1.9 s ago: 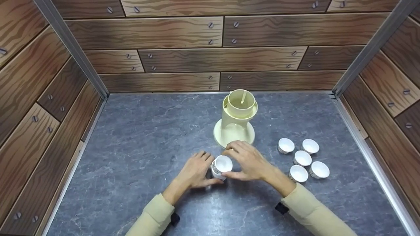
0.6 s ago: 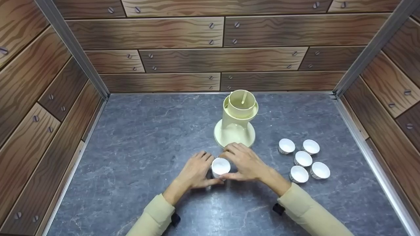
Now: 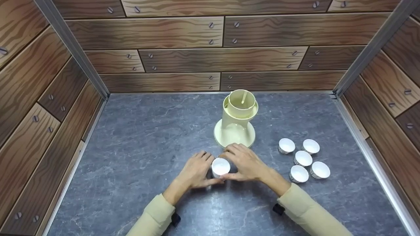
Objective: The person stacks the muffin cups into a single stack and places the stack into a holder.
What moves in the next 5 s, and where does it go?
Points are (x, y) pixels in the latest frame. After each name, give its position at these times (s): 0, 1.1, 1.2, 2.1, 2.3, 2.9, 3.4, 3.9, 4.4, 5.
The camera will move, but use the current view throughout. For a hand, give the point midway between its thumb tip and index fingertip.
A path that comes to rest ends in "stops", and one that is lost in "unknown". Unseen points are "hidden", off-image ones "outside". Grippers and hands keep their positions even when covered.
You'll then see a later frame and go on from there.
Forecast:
right hand: (226, 169) (242, 166) (244, 165) (264, 158) (267, 156) (274, 152) (282, 148) (287, 147) stops

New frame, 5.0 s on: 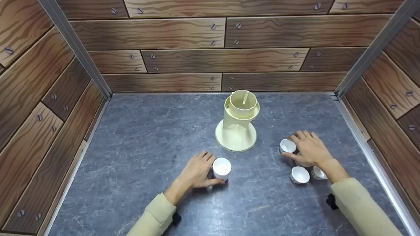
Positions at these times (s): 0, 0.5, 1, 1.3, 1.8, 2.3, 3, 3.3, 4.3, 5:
white patterned muffin cup: (287, 147) (287, 147) (286, 148) (284, 148) (277, 150) (269, 152) (255, 158) (250, 157) (237, 157) (231, 158)
right hand: (289, 148) (289, 148) (288, 149) (286, 150) (280, 152) (272, 155) (259, 160) (255, 159) (243, 159) (235, 161)

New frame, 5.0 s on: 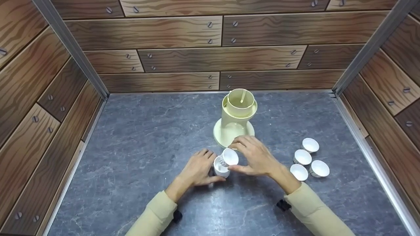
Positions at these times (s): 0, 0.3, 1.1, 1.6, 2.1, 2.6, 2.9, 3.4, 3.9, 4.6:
white patterned muffin cup: (229, 157) (226, 160) (224, 163) stops
right hand: (233, 160) (231, 162) (229, 165) (227, 166) (228, 166) (237, 166) (245, 164) (261, 165) (276, 165) (295, 171)

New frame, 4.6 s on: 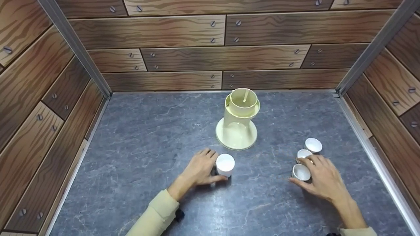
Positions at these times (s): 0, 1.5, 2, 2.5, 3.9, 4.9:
white patterned muffin cup: (301, 172) (301, 172) (299, 172) (298, 173) (271, 169) (255, 164)
right hand: (297, 171) (306, 175) (303, 174) (303, 174) (277, 172) (261, 167)

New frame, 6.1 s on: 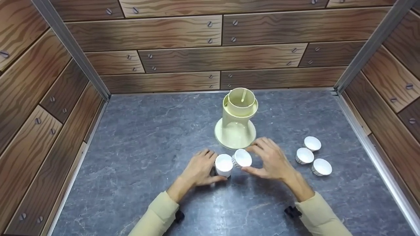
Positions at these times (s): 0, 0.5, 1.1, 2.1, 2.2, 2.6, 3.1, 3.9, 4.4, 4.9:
white patterned muffin cup: (241, 159) (234, 159) (227, 160) (225, 162) stops
right hand: (248, 161) (241, 161) (234, 162) (232, 164) (232, 164) (231, 165) (231, 165) (240, 163) (253, 163) (268, 162)

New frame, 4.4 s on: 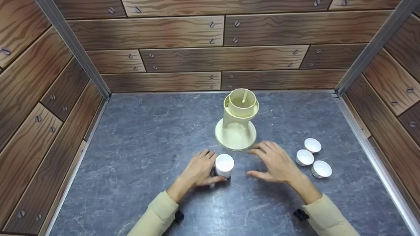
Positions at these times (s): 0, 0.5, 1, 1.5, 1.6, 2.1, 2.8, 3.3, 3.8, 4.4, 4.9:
white patterned muffin cup: (322, 169) (322, 169) (322, 169) (322, 169) (322, 169) (322, 169) (322, 169) (321, 171) (321, 172) (318, 172) (312, 172)
right hand: (253, 164) (268, 164) (285, 164) (302, 166) (304, 166) (315, 167) (321, 169) (322, 170) (322, 171) (319, 172) (312, 172)

